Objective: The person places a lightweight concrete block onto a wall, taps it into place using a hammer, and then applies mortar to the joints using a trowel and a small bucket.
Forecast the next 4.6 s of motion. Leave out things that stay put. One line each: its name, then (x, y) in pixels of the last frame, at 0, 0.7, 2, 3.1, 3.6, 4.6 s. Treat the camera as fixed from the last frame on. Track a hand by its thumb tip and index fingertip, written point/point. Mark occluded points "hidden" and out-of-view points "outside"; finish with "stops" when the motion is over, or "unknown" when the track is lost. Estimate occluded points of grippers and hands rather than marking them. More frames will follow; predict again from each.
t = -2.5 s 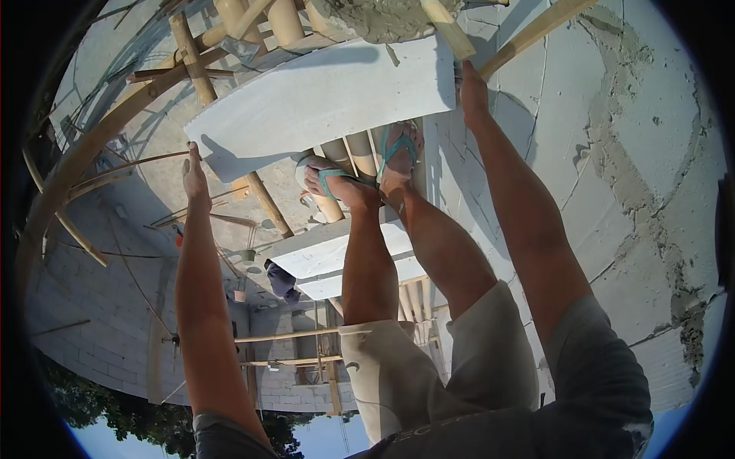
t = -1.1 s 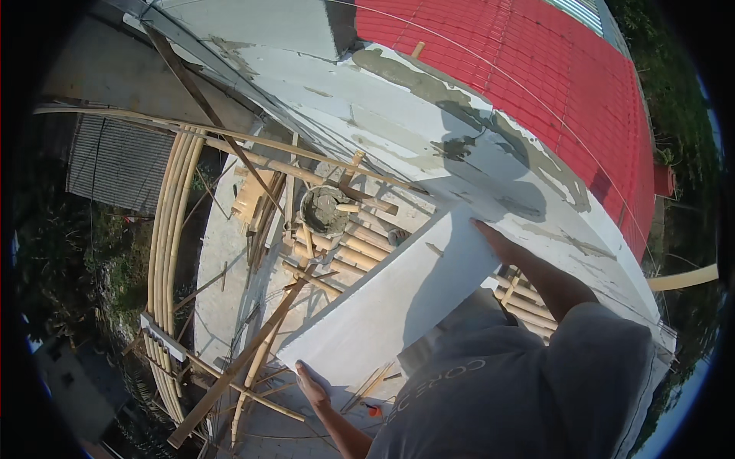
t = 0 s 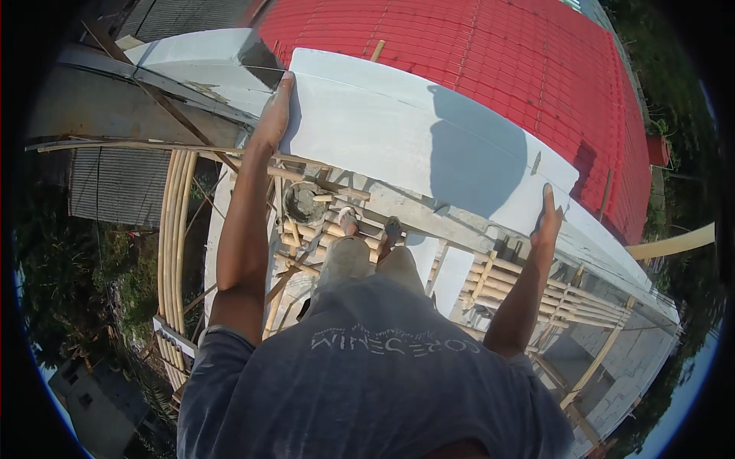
white lightweight concrete block: (419, 135) (429, 106) (413, 99) (424, 101) (424, 113) (428, 112)
left hand: (285, 74)/(301, 87) (281, 60)/(304, 49) (384, 85)/(407, 59) (370, 93)/(404, 48) (362, 93)/(396, 48) (366, 96)/(396, 49)
right hand: (548, 186)/(541, 182) (535, 187)/(548, 174) (515, 170)/(524, 161) (494, 163)/(508, 150) (488, 165)/(506, 148) (525, 169)/(535, 172)

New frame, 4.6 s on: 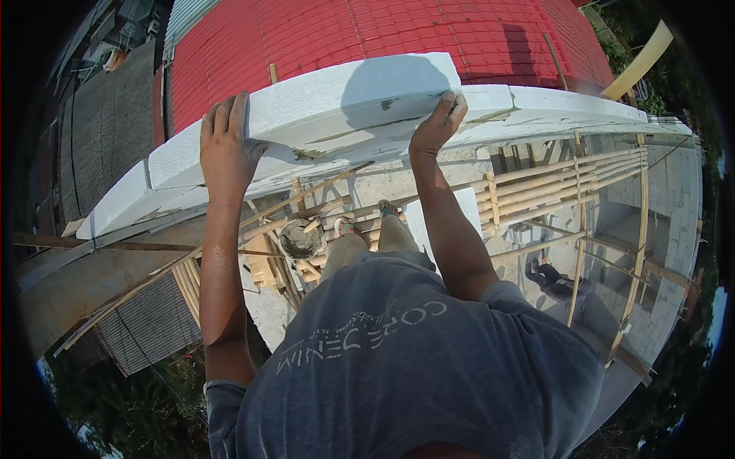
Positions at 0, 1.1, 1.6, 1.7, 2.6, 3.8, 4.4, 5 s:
white lightweight concrete block: (310, 115) (300, 119) (302, 113) (300, 113) (275, 109) (275, 109) (275, 109) (311, 113)
wooden-handled hammer: hidden hidden hidden hidden hidden (353, 257) (418, 199) (532, 142)
left hand: (258, 141)/(245, 90) (263, 134)/(247, 85) (264, 108)/(260, 74) (263, 109)/(261, 76) (329, 274)/(331, 276) (353, 277)/(347, 271) (348, 134)/(347, 105) (312, 72)/(283, 84)
right hand: (438, 92)/(453, 86) (427, 117)/(439, 91) (413, 162)/(423, 131) (412, 169)/(417, 139) (413, 193)/(412, 190) (363, 235)/(342, 223) (426, 216)/(434, 220) (517, 135)/(515, 139)

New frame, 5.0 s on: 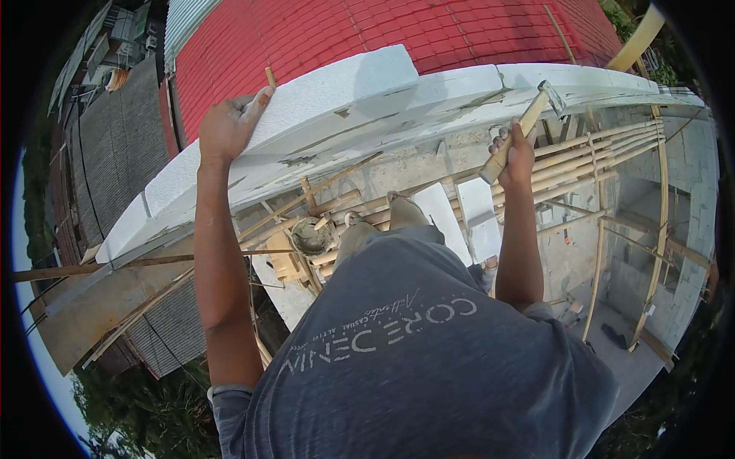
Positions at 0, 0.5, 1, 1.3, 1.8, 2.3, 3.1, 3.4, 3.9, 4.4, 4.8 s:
white lightweight concrete block: (287, 124) (289, 122) (283, 122) (279, 126) (255, 144) (247, 150) (253, 140) (255, 140) (254, 141) (266, 133) (266, 140)
wooden-handled hammer: (526, 124) (497, 115) (441, 125) (487, 129) (523, 42) (412, 84) (440, 91) (435, 88) (431, 88) (520, 152) (525, 166)
left hand: (272, 89)/(254, 102) (271, 90)/(252, 102) (275, 87)/(257, 105) (276, 84)/(261, 94) (285, 116)/(260, 89) (293, 117)/(270, 89) (288, 127)/(252, 84) (288, 127)/(252, 84) (291, 131)/(255, 84) (361, 97)/(342, 40) (430, 37)/(427, 19)
right hand: (508, 118)/(508, 122) (473, 118)/(471, 126) (443, 127)/(448, 126) (475, 133)/(475, 137) (479, 96)/(505, 73) (432, 125)/(446, 96) (453, 134)/(477, 108) (456, 129)/(475, 95) (444, 139)/(461, 107) (493, 188)/(500, 181) (498, 199)/(508, 188)

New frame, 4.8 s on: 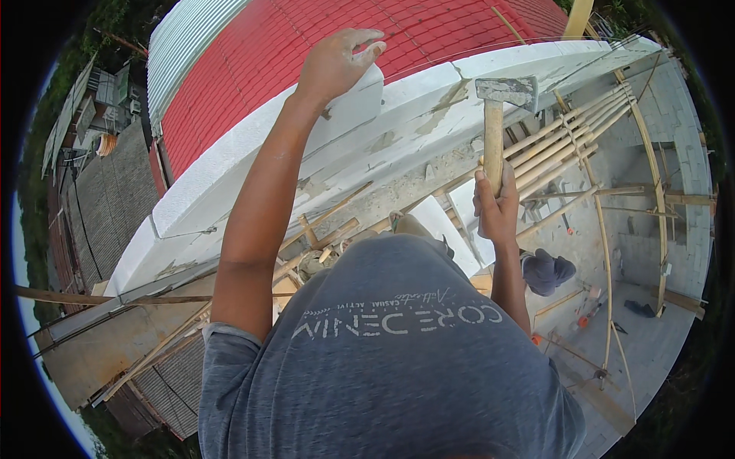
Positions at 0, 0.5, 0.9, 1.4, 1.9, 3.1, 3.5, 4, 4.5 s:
white lightweight concrete block: (262, 155) (255, 159) (257, 160) (244, 167) (259, 160) (270, 141) stops
wooden-handled hammer: (494, 135) (490, 114) (486, 110) (453, 103) (378, 70) (455, 130) (426, 123) (413, 124) (415, 121)
left hand: (383, 44)/(379, 32) (389, 78)/(383, 79) (241, 169)/(236, 167) (226, 183)/(212, 169) (238, 133)/(226, 140) (297, 137)/(285, 92) stops
right hand: (478, 171)/(485, 161) (459, 133)/(468, 123) (456, 128)/(466, 114) (437, 128)/(439, 114) (389, 118)/(400, 90) (451, 131)/(444, 133) (417, 123)/(410, 127) (409, 131)/(408, 134) (420, 120)/(417, 124)

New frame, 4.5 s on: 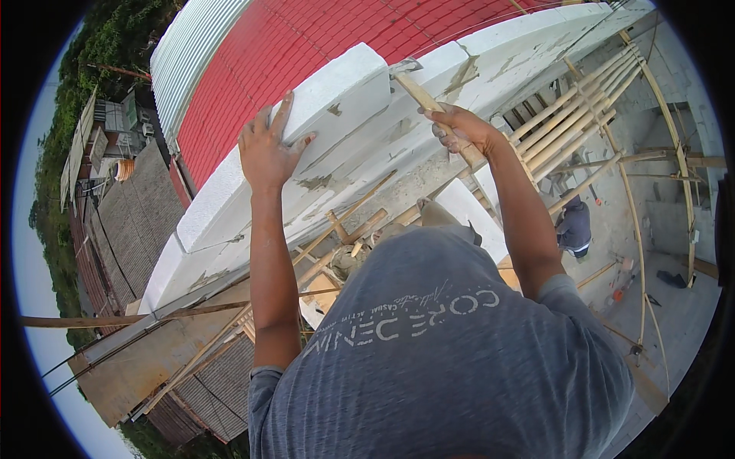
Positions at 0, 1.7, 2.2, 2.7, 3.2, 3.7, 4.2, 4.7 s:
white lightweight concrete block: (285, 140) (273, 168) (282, 156) (280, 156) (277, 157) (266, 154) (271, 150) (265, 160)
wooden-handled hammer: (428, 106) (515, 95) (470, 123) (461, 111) (409, 18) (360, 55) (366, 67) (396, 165)
left hand: (311, 135)/(293, 92) (314, 129)/(294, 91) (311, 133)/(294, 92) (315, 126)/(295, 88) (243, 134)/(247, 144) (253, 113)/(255, 131) (259, 104)/(260, 118) (209, 198)/(207, 197)
right hand: (433, 104)/(431, 109) (514, 91)/(505, 102) (447, 95)/(444, 107) (459, 121)/(460, 132) (412, 56)/(420, 58) (387, 70)/(399, 68) (388, 94)/(398, 86) (409, 179)/(423, 165)

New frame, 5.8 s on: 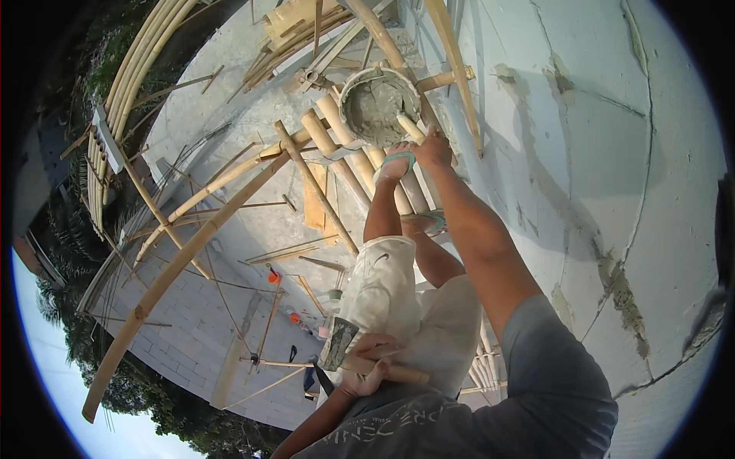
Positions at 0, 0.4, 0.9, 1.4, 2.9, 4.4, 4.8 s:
wooden-handled hammer: (370, 366) (369, 354) (367, 299) (280, 246) (258, 121) (281, 170) (237, 191)
mortar trowel: (402, 118) (408, 143) (643, 114) (600, 278) (577, 392) (555, 410) (580, 393)
left hand: (389, 360)/(398, 348) (387, 347)/(400, 336) (383, 290)/(394, 283) (265, 228)/(282, 203) (242, 73)/(271, 80) (291, 120)/(310, 115) (236, 155)/(257, 157)
right hand: (411, 142)/(432, 126) (418, 174)/(433, 157) (590, 163)/(595, 157) (565, 284)/(574, 266) (566, 355)/(563, 362) (527, 388)/(537, 389) (546, 371)/(566, 375)

